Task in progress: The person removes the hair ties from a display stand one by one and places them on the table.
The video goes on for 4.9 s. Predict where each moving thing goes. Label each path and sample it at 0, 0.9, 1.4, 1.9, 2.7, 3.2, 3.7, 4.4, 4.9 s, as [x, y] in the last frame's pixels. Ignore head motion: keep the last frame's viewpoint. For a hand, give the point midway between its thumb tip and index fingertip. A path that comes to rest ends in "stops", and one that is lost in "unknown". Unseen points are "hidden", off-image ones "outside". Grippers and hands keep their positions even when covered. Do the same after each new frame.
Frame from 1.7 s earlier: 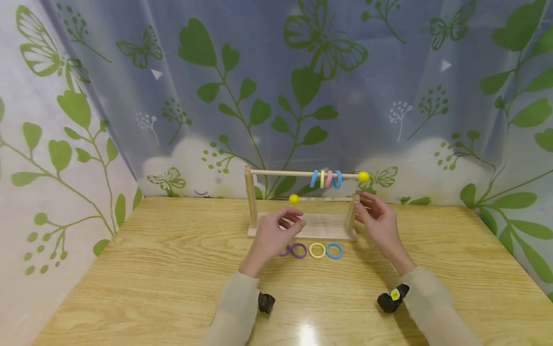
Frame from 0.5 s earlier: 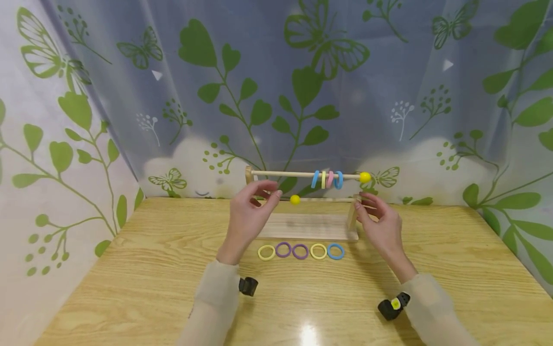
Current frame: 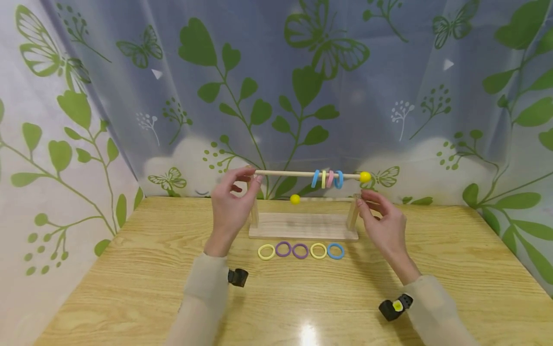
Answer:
blue hair tie: [340, 179] [340, 179] [340, 179] [339, 179] [340, 179] [341, 179] [345, 179] [353, 179] [359, 179]
right hand: [355, 195] [350, 192] [342, 189] [338, 187] [336, 183] [341, 183] [345, 181] [353, 182] [360, 181]

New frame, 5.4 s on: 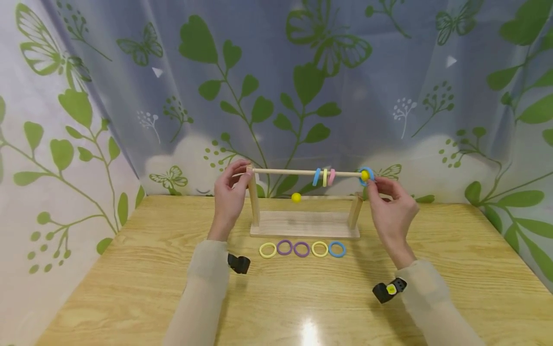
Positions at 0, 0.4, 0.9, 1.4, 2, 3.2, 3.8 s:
blue hair tie: [366, 177] [369, 176] [371, 177] [375, 177] [379, 184] [365, 218] [351, 230]
right hand: [368, 180] [372, 179] [374, 178] [375, 178] [381, 185] [367, 216] [354, 227]

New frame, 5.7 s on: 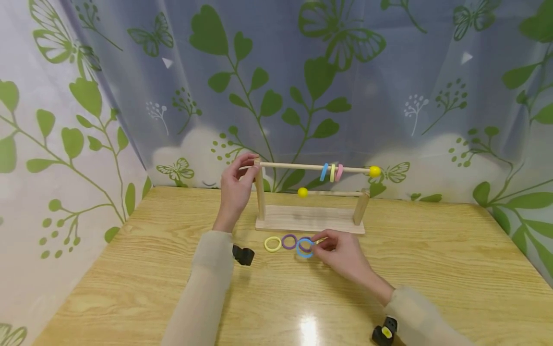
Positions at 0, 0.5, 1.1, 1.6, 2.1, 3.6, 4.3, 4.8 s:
blue hair tie: [305, 248] [296, 250] [291, 255] [288, 256] stops
right hand: [310, 243] [300, 242] [294, 247] [291, 249] [292, 248] [312, 216] [324, 200] [332, 189]

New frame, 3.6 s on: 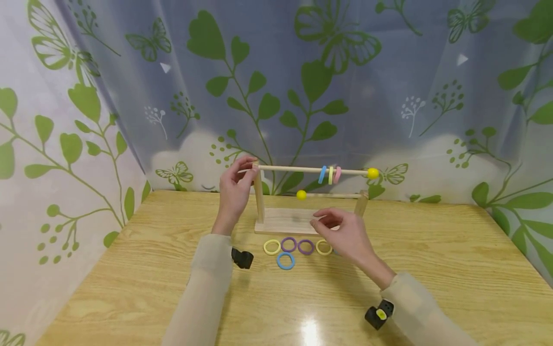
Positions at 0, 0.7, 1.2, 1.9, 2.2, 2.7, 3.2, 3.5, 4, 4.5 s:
pink hair tie: [337, 175] [337, 175] [337, 175] [337, 174] [337, 175] [338, 174] [339, 174] [342, 174] [346, 173] [354, 173]
right hand: [311, 218] [323, 202] [331, 191] [333, 180] [333, 179] [336, 177] [338, 178] [341, 178] [345, 177] [351, 176]

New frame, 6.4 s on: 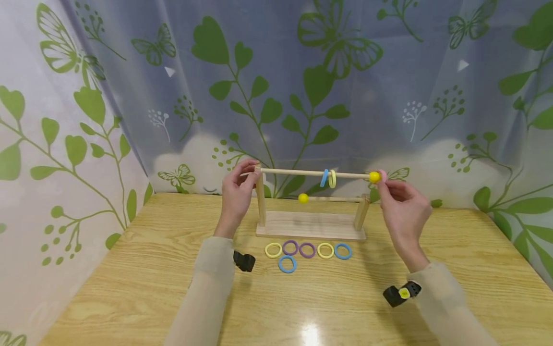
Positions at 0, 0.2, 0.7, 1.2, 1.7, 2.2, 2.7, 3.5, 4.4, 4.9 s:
pink hair tie: [380, 178] [383, 179] [384, 185] [385, 193] [378, 203] [369, 211] [361, 218] [343, 233] [326, 250] [319, 259]
right hand: [376, 180] [378, 182] [382, 189] [383, 195] [379, 204] [372, 210] [363, 217] [346, 230] [330, 244] [324, 251]

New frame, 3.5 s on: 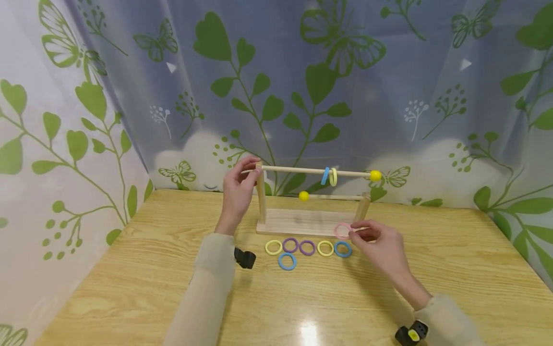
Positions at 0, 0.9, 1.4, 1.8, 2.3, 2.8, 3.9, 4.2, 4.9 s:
pink hair tie: [343, 231] [326, 248] [320, 257] [314, 260] [309, 262] stops
right hand: [346, 228] [330, 242] [325, 249] [318, 252] [313, 254] [311, 255] [315, 243] [319, 233] [325, 210]

